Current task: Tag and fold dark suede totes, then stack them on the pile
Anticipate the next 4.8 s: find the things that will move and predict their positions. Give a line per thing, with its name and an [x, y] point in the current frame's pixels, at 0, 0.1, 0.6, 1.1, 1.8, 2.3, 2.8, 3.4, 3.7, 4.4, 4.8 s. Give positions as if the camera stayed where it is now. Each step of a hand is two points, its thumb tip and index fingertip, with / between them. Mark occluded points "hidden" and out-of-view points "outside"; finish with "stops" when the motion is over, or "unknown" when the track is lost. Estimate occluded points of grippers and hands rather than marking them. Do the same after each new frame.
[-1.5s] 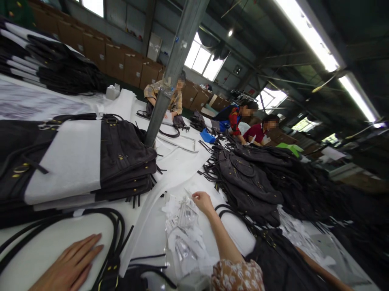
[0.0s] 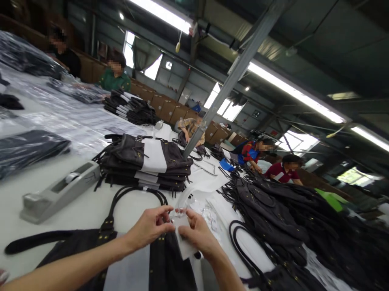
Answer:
white hang tag with string: [184, 238] [176, 253] hidden hidden hidden hidden [131, 261] [74, 271] [76, 267] stops
left hand: [174, 224]/[175, 209] [167, 232]/[169, 223] unknown
right hand: [180, 230]/[175, 213] [171, 247]/[165, 225] unknown

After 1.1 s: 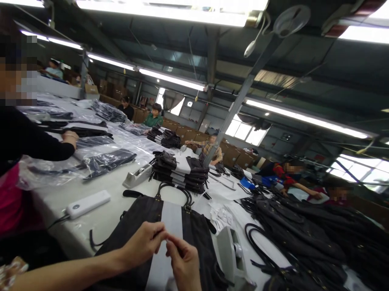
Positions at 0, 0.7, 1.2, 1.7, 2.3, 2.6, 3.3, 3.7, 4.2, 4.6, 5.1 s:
white hang tag with string: [171, 260] hidden hidden [174, 210] [151, 205] stops
left hand: [170, 232]/[162, 244] [159, 190]/[154, 194] unknown
right hand: [166, 240]/[163, 236] [171, 198]/[169, 203] [170, 193]/[168, 196] [162, 191]/[160, 194] [160, 191]/[158, 195] [159, 187]/[157, 189] [160, 189]/[157, 195] stops

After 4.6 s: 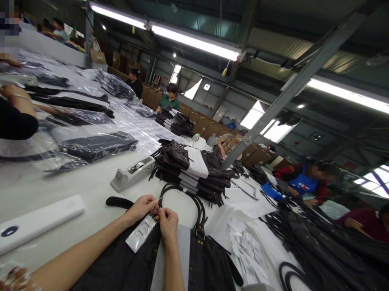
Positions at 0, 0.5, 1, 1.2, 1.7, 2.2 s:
white hang tag with string: [140, 234] [141, 232] [149, 232] [147, 230] [143, 230] [142, 224]
left hand: [159, 202]/[155, 206] [160, 208]/[159, 202] [157, 207]/[153, 209] [153, 205]/[148, 209] [150, 196]/[152, 198] [152, 202]/[154, 197]
right hand: [160, 208]/[156, 212] [159, 209]/[155, 214] [162, 211]/[158, 211] [165, 224]/[156, 212] [157, 231]/[146, 227] [148, 223]/[143, 219]

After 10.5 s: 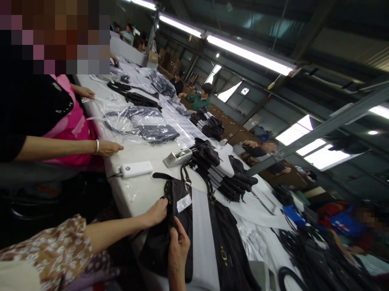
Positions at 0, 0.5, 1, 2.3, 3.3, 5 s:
dark suede tote with white paper band: [199, 238] [199, 235] [201, 225] [198, 217] [196, 225] [196, 220]
left hand: [167, 209]/[171, 209] [163, 202]/[168, 200] [175, 183]/[174, 191] unknown
right hand: [173, 228]/[173, 217] [176, 193]/[175, 196] [184, 193]/[180, 194] [172, 202]/[167, 195] [156, 217]/[158, 206] [155, 220]/[158, 206]

